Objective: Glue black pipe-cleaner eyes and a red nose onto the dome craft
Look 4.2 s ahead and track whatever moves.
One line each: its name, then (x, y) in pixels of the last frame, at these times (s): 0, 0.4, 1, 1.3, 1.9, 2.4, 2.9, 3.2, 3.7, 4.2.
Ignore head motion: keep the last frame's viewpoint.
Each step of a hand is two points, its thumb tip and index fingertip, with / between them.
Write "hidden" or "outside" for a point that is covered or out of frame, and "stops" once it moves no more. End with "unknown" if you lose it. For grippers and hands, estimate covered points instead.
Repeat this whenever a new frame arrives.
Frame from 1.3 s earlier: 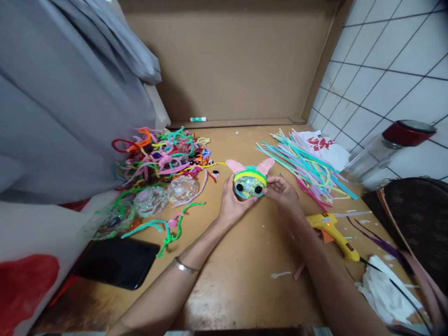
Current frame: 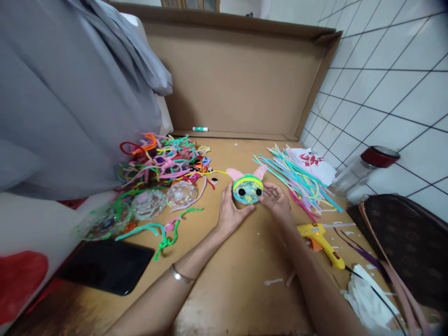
clear dome craft with pink ears and black eyes: (247, 189) (248, 188) (249, 189) (248, 189) (251, 193) (252, 201) (250, 202) (247, 199) (246, 203) (245, 205)
yellow hot glue gun: (317, 234) (317, 234) (317, 234) (317, 234) (317, 234) (317, 234) (317, 234) (311, 232) (320, 231) (283, 190)
left hand: (254, 206)/(234, 182) (250, 202)/(231, 183) (239, 192)/(229, 179) (257, 161)/(249, 154) (256, 179)/(247, 187) (254, 186)/(254, 191) (253, 190)/(252, 192) (243, 186)/(241, 190) (240, 190)/(242, 193) (234, 194)/(240, 193)
right hand: (258, 196)/(266, 187) (263, 192)/(266, 190) (285, 201)/(284, 200) (260, 209)/(265, 200) (253, 208)/(256, 192) (262, 212)/(260, 191) (258, 213)/(259, 189) (302, 226)/(309, 219) (312, 236)/(322, 240) (278, 196)/(283, 194)

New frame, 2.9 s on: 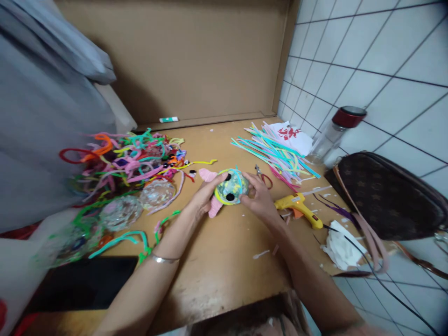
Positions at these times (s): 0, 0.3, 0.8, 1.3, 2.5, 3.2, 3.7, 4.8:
yellow hot glue gun: (297, 203) (291, 202) (300, 200) (257, 168) (250, 174) (251, 175) (254, 174) (306, 205)
left hand: (229, 174)/(231, 176) (219, 173)/(220, 177) (216, 177)/(221, 179) (211, 183)/(220, 180) (212, 184)/(223, 179) (213, 184)/(223, 179) (214, 183)/(224, 179) (231, 180)/(224, 169)
right hand: (240, 195)/(238, 172) (283, 198)/(289, 191) (294, 206)/(303, 207) (253, 175)/(258, 172) (252, 183)/(255, 182) (253, 184)/(256, 182) (255, 183)/(259, 185) (243, 180)/(250, 164)

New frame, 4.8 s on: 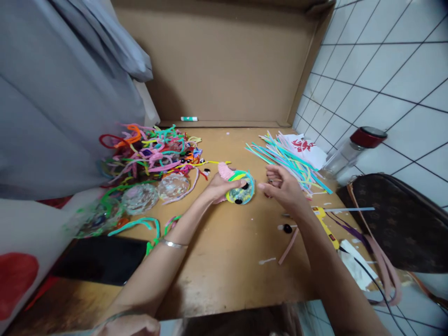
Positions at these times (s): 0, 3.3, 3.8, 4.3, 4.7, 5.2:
clear dome craft with pink ears and black eyes: (239, 187) (245, 189) (248, 188) (249, 187) (241, 181) (237, 180)
right hand: (258, 185)/(266, 170) (251, 196)/(251, 173) (253, 195)/(253, 172) (255, 193)/(257, 172) (248, 187)/(251, 167) (242, 190)/(247, 170)

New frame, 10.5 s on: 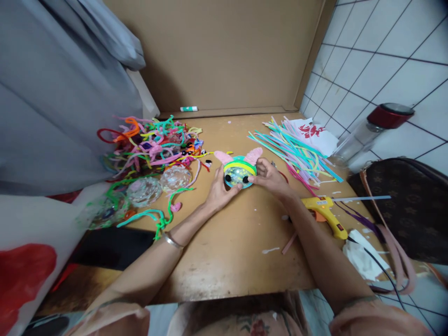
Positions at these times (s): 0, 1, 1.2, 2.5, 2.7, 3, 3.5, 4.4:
yellow hot glue gun: (324, 206) (324, 206) (324, 206) (324, 206) (324, 206) (322, 206) (319, 207) (288, 178)
right hand: (247, 182)/(252, 165) (249, 183)/(253, 167) (250, 181)/(254, 167) (247, 178)/(248, 164) (247, 176)/(245, 162) (294, 182)/(292, 176) (326, 220)/(323, 211) (251, 174)/(258, 162)

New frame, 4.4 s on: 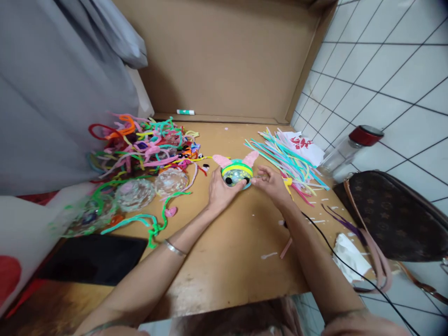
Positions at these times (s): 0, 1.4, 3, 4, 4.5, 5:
right hand: (251, 180)/(256, 169) (247, 183)/(249, 172) (249, 181)/(249, 169) (246, 179)/(252, 166) (247, 181)/(249, 168) (247, 180)/(246, 167)

